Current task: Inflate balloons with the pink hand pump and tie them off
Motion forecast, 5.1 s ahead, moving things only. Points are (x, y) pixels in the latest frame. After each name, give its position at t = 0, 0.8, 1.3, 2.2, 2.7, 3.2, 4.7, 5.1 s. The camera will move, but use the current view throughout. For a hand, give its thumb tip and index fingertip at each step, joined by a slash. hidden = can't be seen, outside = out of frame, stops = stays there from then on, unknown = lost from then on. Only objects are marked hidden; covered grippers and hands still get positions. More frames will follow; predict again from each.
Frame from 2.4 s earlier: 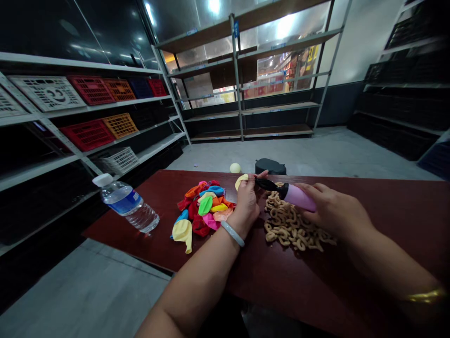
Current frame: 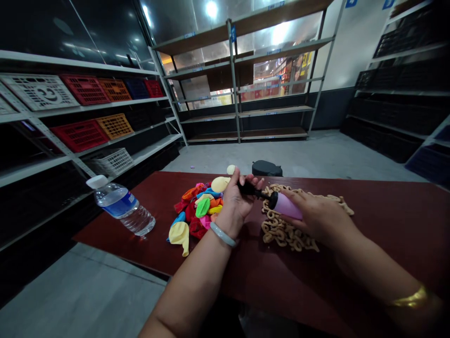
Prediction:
pink hand pump: (290, 207) (300, 209) (287, 207) (289, 205) (301, 202) (289, 208) (310, 201) (308, 205)
pale yellow balloon: (220, 184) (203, 175) (215, 173) (217, 177) (189, 176) (216, 176) (188, 171) (206, 174)
left hand: (240, 168)/(243, 183) (225, 166)/(228, 183) (237, 168)/(240, 186) (244, 171)/(249, 189) (215, 167)/(217, 181) (247, 173)/(249, 190) (222, 164)/(225, 181) (241, 170)/(243, 188)
right hand: (284, 212)/(281, 189) (294, 216)/(294, 195) (280, 212)/(281, 194) (281, 209)/(285, 192) (294, 207)/(297, 190) (280, 213)/(283, 196) (294, 205)/(294, 187) (293, 207)/(294, 189)

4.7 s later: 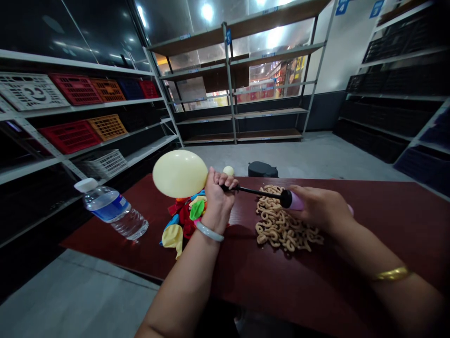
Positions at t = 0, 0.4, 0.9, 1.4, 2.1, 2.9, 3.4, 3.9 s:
pink hand pump: (301, 202) (300, 206) (289, 210) (300, 207) (291, 209) (290, 211) (298, 204) (292, 209)
pale yellow balloon: (180, 174) (199, 176) (210, 173) (185, 175) (200, 170) (208, 171) (174, 167) (203, 174)
left hand: (215, 166)/(218, 183) (233, 172)/(236, 189) (243, 172)/(246, 192) (219, 169)/(222, 185) (237, 171)/(240, 190) (247, 174)/(251, 194) (214, 165)/(217, 183) (242, 174)/(246, 192)
right hand: (286, 207)/(286, 189) (286, 208)/(287, 190) (275, 213)/(275, 195) (286, 212)/(287, 194) (276, 213)/(278, 197) (275, 213)/(278, 199) (282, 209)/(284, 190) (278, 213)/(280, 197)

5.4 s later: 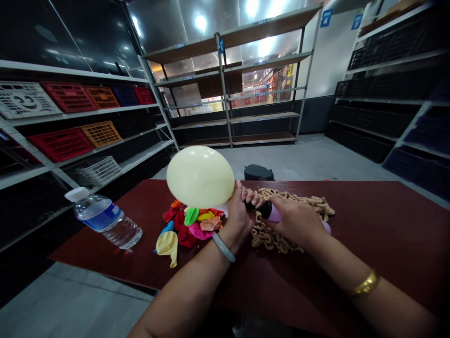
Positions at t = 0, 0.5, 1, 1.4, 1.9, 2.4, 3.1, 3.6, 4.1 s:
pink hand pump: (281, 213) (292, 208) (284, 214) (283, 211) (292, 207) (283, 212) (295, 207) (283, 213) (294, 206)
pale yellow balloon: (200, 177) (168, 177) (197, 181) (184, 173) (175, 179) (196, 174) (178, 183) (199, 176) (167, 172)
left hand: (240, 180)/(244, 198) (207, 173)/(211, 188) (239, 181)/(246, 199) (224, 175)/(228, 192) (218, 174)/(221, 190) (246, 180)/(247, 199) (219, 176)/(221, 191) (245, 181)/(249, 200) (207, 171)/(210, 187)
right hand: (268, 217)/(270, 205) (278, 213)/(282, 197) (270, 215)/(273, 200) (270, 215)/(272, 197) (278, 212)/(282, 195) (269, 215)/(272, 199) (282, 212)/(285, 196) (271, 218)/(275, 203) (279, 212)/(282, 195)

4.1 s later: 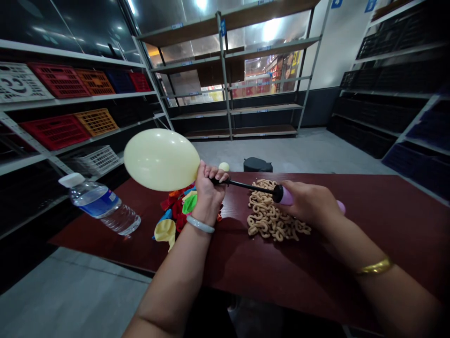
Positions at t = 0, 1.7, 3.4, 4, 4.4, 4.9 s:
pink hand pump: (291, 196) hidden (358, 214) stops
pale yellow balloon: (162, 160) (202, 152) (252, 126) (202, 157) (206, 156) (240, 153)
beige string: hidden hidden hidden (270, 175) (269, 171) (251, 187)
left hand: (204, 160)/(207, 176) (237, 171)/(243, 172) (232, 168)/(233, 173) (229, 168)/(229, 172) (233, 169)/(234, 172) (248, 175)/(248, 179)

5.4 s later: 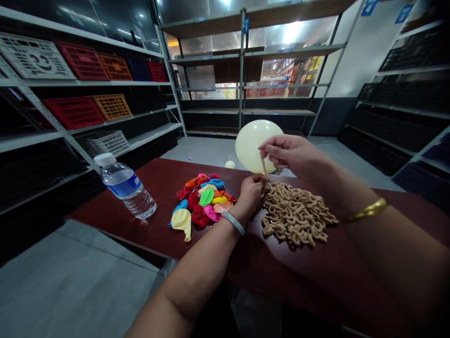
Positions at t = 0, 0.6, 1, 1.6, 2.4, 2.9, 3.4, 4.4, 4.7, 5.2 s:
pale yellow balloon: (259, 146) (267, 152) (275, 124) (292, 125) (276, 135) (278, 135) (274, 130) (282, 137) (288, 134) (287, 137)
beige string: (264, 167) (273, 179) (277, 179) (271, 177) (283, 182) (288, 183) (288, 184) (289, 186) (296, 188) (287, 186)
left hand: (270, 178)/(268, 184) (277, 178)/(273, 180) (281, 180)/(275, 181) (267, 172)/(262, 179) (282, 180)/(286, 178) (288, 182)/(289, 183) unknown
right hand: (263, 148)/(259, 150) (270, 181)/(272, 187) (267, 181)/(266, 183) (272, 177)/(277, 184) (286, 182)/(288, 178) (291, 180)/(293, 181) (292, 181)/(291, 181) (295, 179)/(295, 182) (298, 174)/(296, 175) (294, 177)/(291, 180)

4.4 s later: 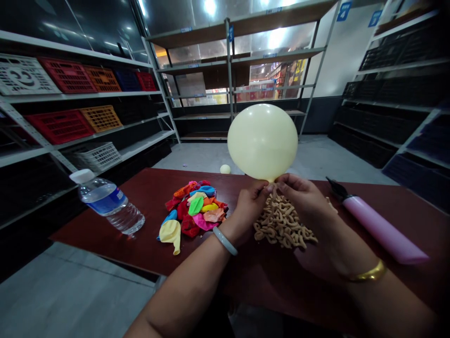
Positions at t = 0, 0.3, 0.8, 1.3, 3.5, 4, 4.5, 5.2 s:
pink hand pump: (375, 224) (375, 224) (375, 224) (375, 224) (375, 224) (375, 224) (352, 194) (286, 200)
pale yellow balloon: (170, 233) (170, 233) (170, 233) (170, 233) (232, 186) (256, 190) (239, 180) (227, 180)
left hand: (273, 187)/(274, 195) (277, 189)/(278, 196) (274, 186)/(275, 193) (267, 185)/(271, 186) (264, 184)/(272, 190) (262, 183)/(271, 186) (237, 173)/(241, 173) (234, 171)/(239, 172)
right hand: (277, 183)/(278, 185) (280, 177)/(280, 179) (277, 181)/(276, 183) (266, 187)/(268, 184) (240, 180)/(243, 178) (286, 196)/(276, 184) (339, 197)/(343, 187) (279, 206)/(278, 185)

